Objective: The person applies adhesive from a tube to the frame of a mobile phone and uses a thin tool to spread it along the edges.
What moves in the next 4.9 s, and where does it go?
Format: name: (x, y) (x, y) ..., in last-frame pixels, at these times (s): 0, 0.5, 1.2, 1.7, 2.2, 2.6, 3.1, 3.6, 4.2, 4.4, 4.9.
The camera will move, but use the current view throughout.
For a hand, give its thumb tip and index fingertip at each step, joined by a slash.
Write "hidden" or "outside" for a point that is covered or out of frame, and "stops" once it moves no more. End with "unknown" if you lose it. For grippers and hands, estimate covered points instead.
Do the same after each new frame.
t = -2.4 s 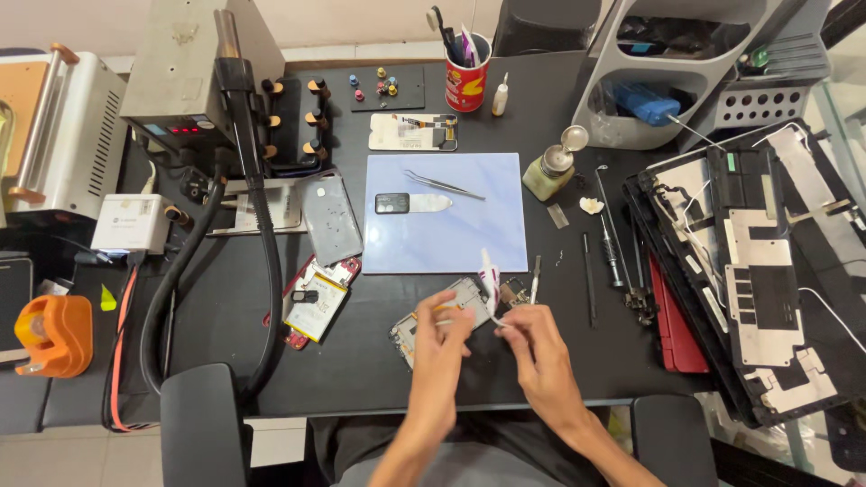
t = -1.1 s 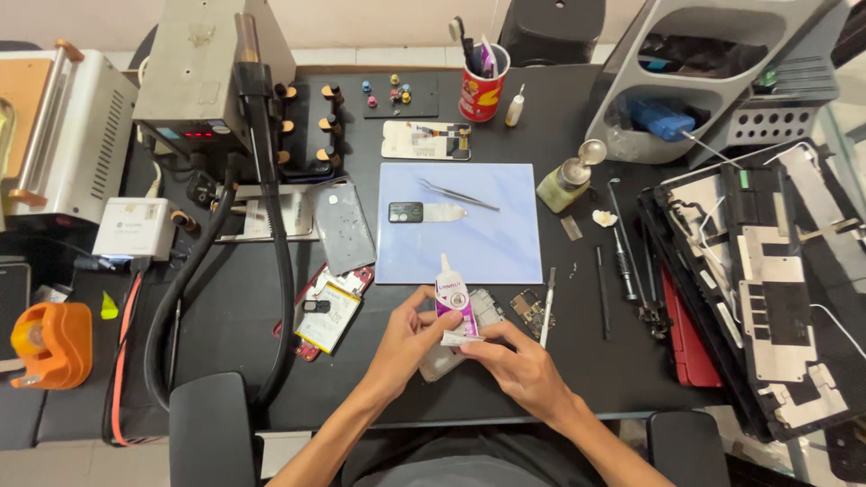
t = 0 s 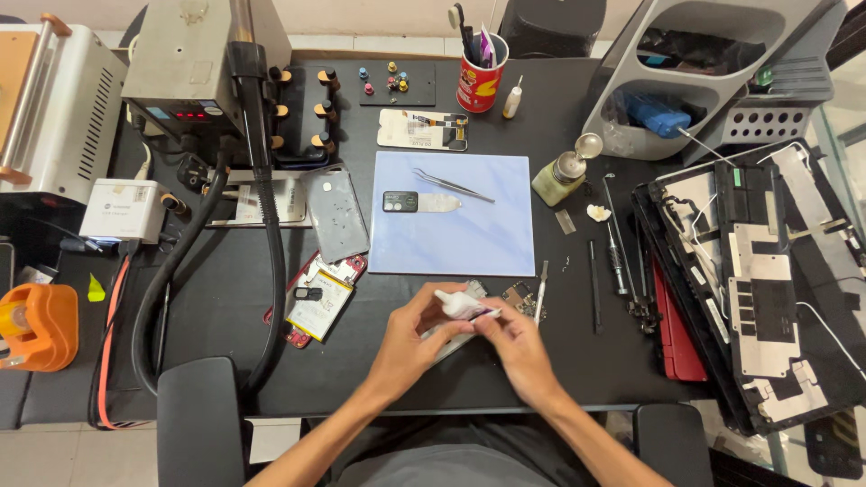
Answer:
white and purple glue tube: (468, 308) (473, 314) (470, 316) (473, 313) (506, 291) (499, 328) (500, 318) (535, 298) (507, 311) (511, 306) (527, 297)
small white tube cap: (441, 295) hidden hidden (424, 302) (403, 290) (386, 280) stops
grey phone frame with orange flex cable: (452, 325) (452, 325) (452, 325) (452, 325) (452, 325) (442, 332) (445, 337) (449, 299) (452, 304) stops
left hand: (467, 325)/(464, 290) (447, 313)/(439, 308) (433, 292)/(427, 309) (424, 284)/(407, 318) (395, 291)/(389, 275) (422, 319)/(429, 299) (436, 317)/(431, 292) (417, 307)/(423, 281) (473, 339)/(406, 260) (451, 314)/(405, 254) (442, 313)/(442, 289)
right hand: (480, 317)/(467, 307) (479, 325)/(466, 320) (487, 323)/(476, 298) (493, 320)/(476, 295) (506, 301)/(499, 282) (506, 341)/(492, 326) (506, 328)/(490, 312) (540, 308)/(527, 293) (515, 322)/(500, 306) (519, 319)/(503, 301) (531, 308)/(523, 290)

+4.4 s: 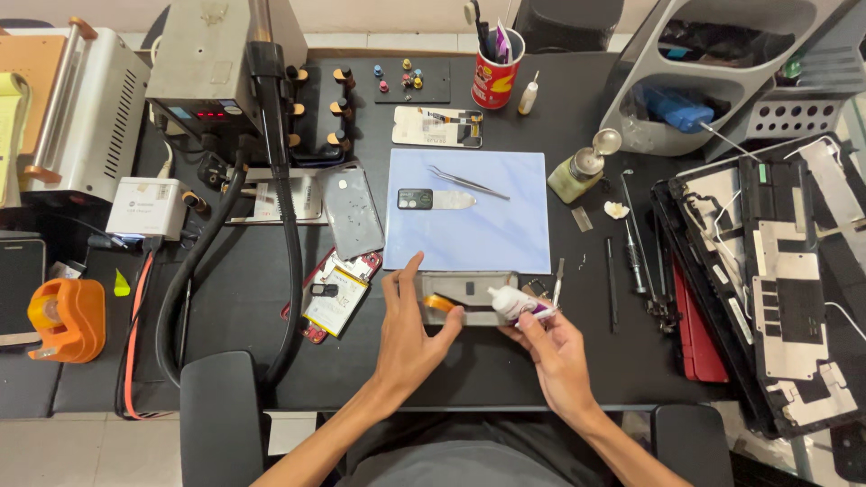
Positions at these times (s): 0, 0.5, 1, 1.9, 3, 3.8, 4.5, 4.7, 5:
white and purple glue tube: (521, 304) (537, 295) (501, 316) (503, 317) (499, 321) stops
left hand: (461, 311)/(415, 251) (452, 311)/(452, 286) (447, 301)/(451, 281) (442, 295)/(456, 283) (439, 291)/(459, 282) (444, 293)/(462, 284) (434, 283)/(462, 289) stops
right hand: (529, 317)/(514, 299) (542, 306)/(533, 288) (511, 326)/(500, 299) (510, 321)/(502, 303) stops

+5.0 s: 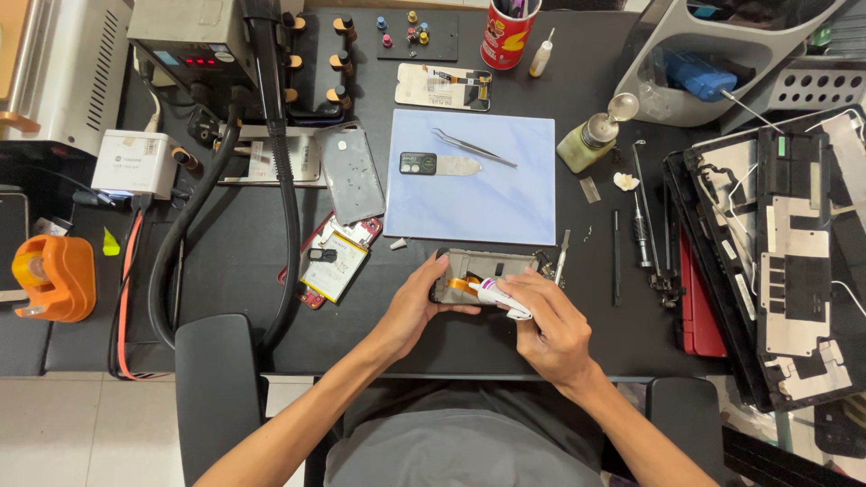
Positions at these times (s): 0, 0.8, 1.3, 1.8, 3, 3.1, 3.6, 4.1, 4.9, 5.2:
white and purple glue tube: (502, 299) (496, 309) (539, 291) (552, 235) (542, 217) stops
grey phone frame with orange flex cable: (486, 277) (482, 277) (480, 276) (471, 264) (455, 266) (456, 265) (458, 270) (473, 276) (478, 269) (479, 266)
left hand: (441, 259)/(468, 264) (436, 257)/(463, 265) (430, 252)/(461, 258) (443, 264)/(450, 250) (451, 270)/(453, 250) (449, 266)/(452, 252) (447, 263)/(454, 252) (465, 283)/(469, 266) (480, 304)/(486, 277) (484, 311)/(487, 282)
right hand: (520, 301)/(504, 280) (516, 310)/(498, 289) (538, 291)/(537, 278) (561, 240)/(566, 230) (492, 292)/(487, 267) (491, 295)/(487, 268) (489, 293)/(485, 276) (502, 282)/(499, 275) (508, 279)/(508, 270) (508, 277)/(510, 269)

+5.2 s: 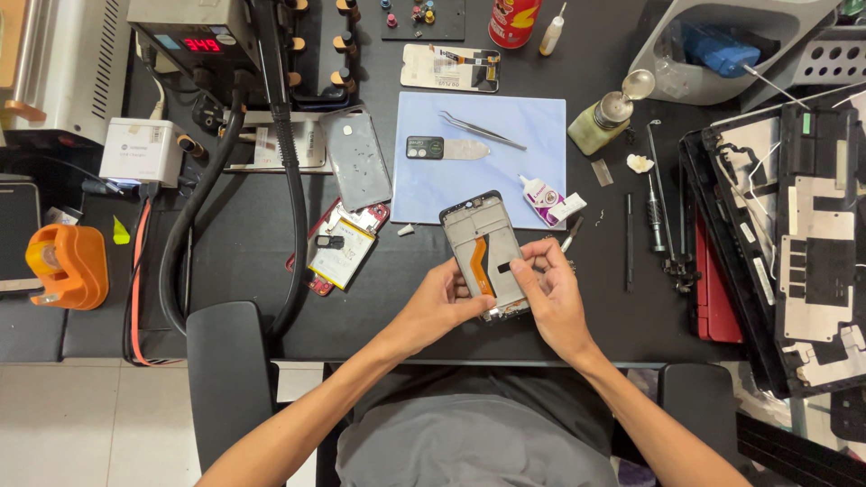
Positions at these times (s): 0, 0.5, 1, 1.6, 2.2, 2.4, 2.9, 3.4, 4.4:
grey phone frame with orange flex cable: (487, 256) (490, 255) (486, 258) (471, 269) (484, 268) (485, 268) (485, 267) (490, 263) (466, 275)
left hand: (491, 301)/(495, 272) (490, 300)/(477, 247) (474, 278)/(477, 254) (465, 251)/(472, 240) (471, 289)/(474, 231) (479, 301)/(475, 234) (486, 315)/(468, 227) (491, 309)/(474, 232) (449, 275)/(461, 266)
right hand: (517, 267)/(519, 259) (516, 266)/(518, 259) (509, 274)/(512, 269) (495, 286)/(499, 279) (508, 279)/(511, 272) (512, 276)/(515, 269) (511, 277)/(517, 270) (515, 273)/(520, 268) (536, 245)/(550, 229)

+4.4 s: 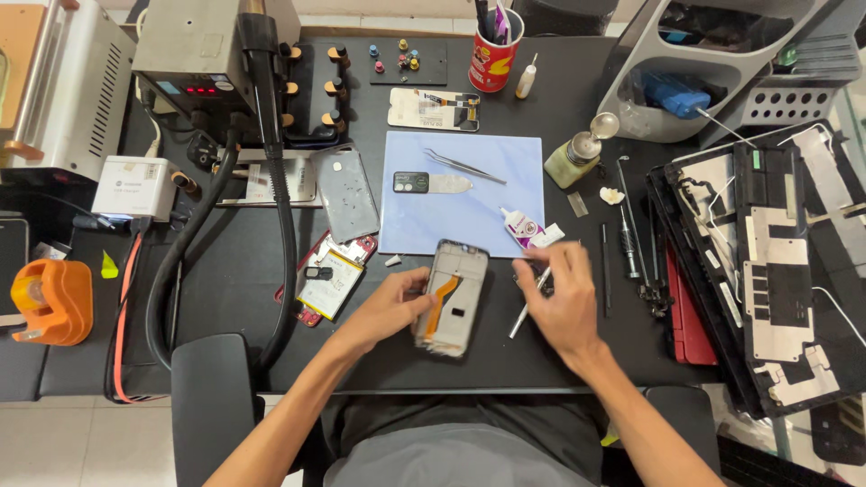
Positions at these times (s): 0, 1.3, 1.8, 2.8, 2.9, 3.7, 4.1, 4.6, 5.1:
white and purple glue tube: (530, 233) (336, 227) (406, 273) (417, 290) stops
small white tube cap: (392, 260) hidden (450, 252) (448, 271) stops
grey phone frame with orange flex cable: (452, 299) (428, 313) stops
left hand: (436, 299)/(447, 290) (335, 224)/(332, 212) (428, 275)/(415, 277) (435, 293)/(417, 292) stops
right hand: (516, 269)/(528, 253) (398, 265)/(385, 253) (458, 258)/(454, 247) (456, 275)/(459, 266) (456, 276)/(459, 267) (456, 275)/(459, 266) (454, 278)/(456, 268) stops

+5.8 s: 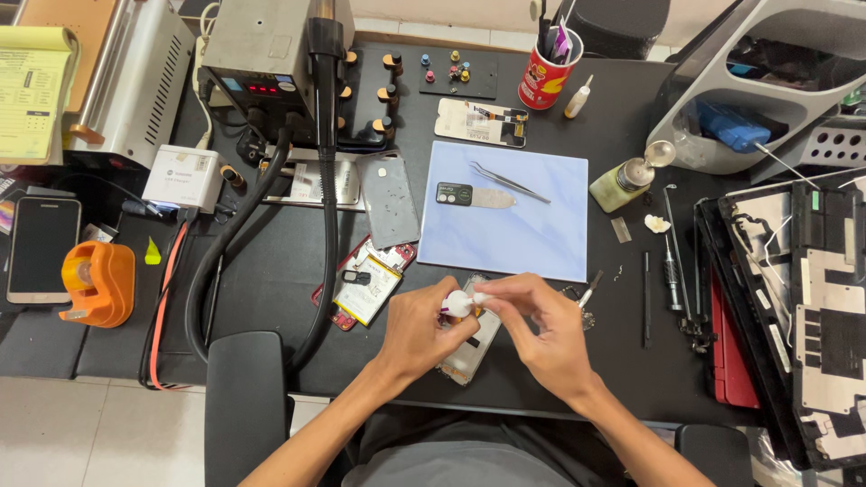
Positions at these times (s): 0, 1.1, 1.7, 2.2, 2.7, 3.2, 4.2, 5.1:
white and purple glue tube: (455, 307) (466, 313) (409, 318) (303, 261) stops
small white tube cap: (482, 298) hidden (436, 309) (310, 292) stops
grey phone frame with orange flex cable: (471, 338) (471, 338) (471, 338) (471, 338) (471, 338) (489, 328) (487, 297) (519, 343)
small phone circuit board: (575, 306) (575, 306) (575, 306) (575, 306) (575, 306) (575, 306) (553, 303) (395, 261)
thin silver craft knife: (589, 292) (589, 292) (589, 292) (589, 292) (589, 292) (592, 319) (599, 296) (599, 296)
left hand: (471, 314)/(456, 307) (469, 326)/(454, 317) (440, 332)/(432, 317) (453, 360)/(442, 352) (524, 401)/(510, 403) (506, 307)/(486, 298) (492, 331)/(474, 270) (513, 372)/(507, 327)
right hand: (490, 305)/(488, 291) (480, 302)/(492, 313) (440, 302)/(452, 329) (311, 325)/(292, 321) (541, 307)/(535, 298) (567, 345)/(578, 338) (572, 315)/(584, 308) (413, 259)/(410, 248)

